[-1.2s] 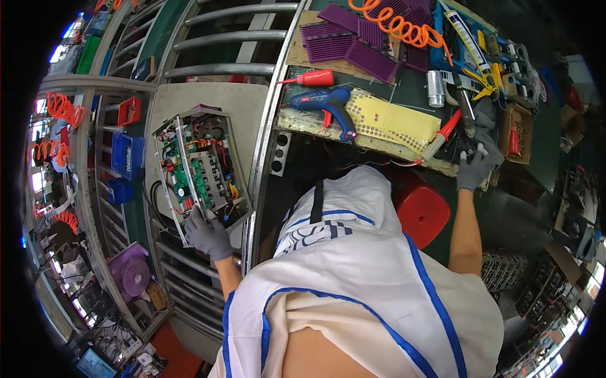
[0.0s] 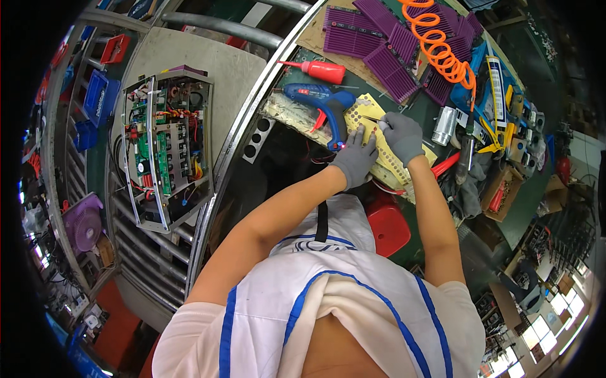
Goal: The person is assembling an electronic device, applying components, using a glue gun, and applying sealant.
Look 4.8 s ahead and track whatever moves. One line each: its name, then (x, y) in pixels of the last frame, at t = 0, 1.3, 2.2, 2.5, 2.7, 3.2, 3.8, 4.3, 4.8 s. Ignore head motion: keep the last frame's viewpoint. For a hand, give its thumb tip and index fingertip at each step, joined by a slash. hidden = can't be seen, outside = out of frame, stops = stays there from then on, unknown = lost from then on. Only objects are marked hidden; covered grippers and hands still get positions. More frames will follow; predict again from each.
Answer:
metal tweezers: (374, 120) (385, 123) (383, 123) (342, 111) (303, 102) (168, 92) (154, 81) (144, 73) hidden
left hand: (370, 175)/(375, 149) (370, 168)/(373, 152) (368, 171)/(374, 150) (372, 171)/(370, 165) (329, 216)/(335, 194) (129, 218)/(129, 212) (160, 83)/(171, 61) (145, 88)/(145, 76) (163, 91)/(165, 87)
right hand: (381, 123)/(384, 122) (388, 124)/(389, 124) (387, 127)/(385, 125) (381, 128)/(377, 122) (298, 131)/(295, 131) (174, 96)/(177, 99) (161, 48)/(158, 49) (139, 66)/(141, 69) (144, 79)/(144, 78)

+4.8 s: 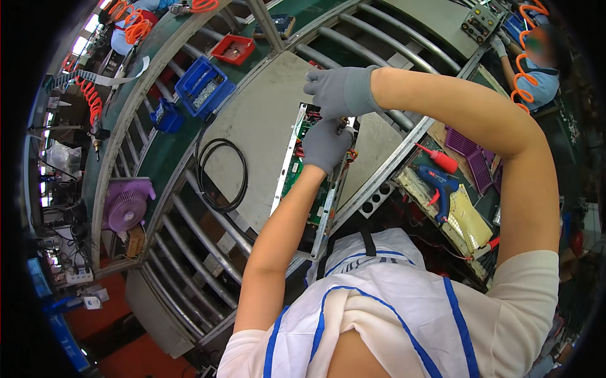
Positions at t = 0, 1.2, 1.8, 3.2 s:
open metal chassis with green circuit board: (314, 180) (314, 180) (311, 175) (297, 174)
left hand: (347, 129)/(342, 125) (309, 160)/(311, 155) (319, 239)/(308, 237) (252, 191)/(257, 193)
right hand: (344, 110)/(344, 109) (460, 231)/(458, 225) (473, 218)/(480, 211) (288, 185)/(313, 156)

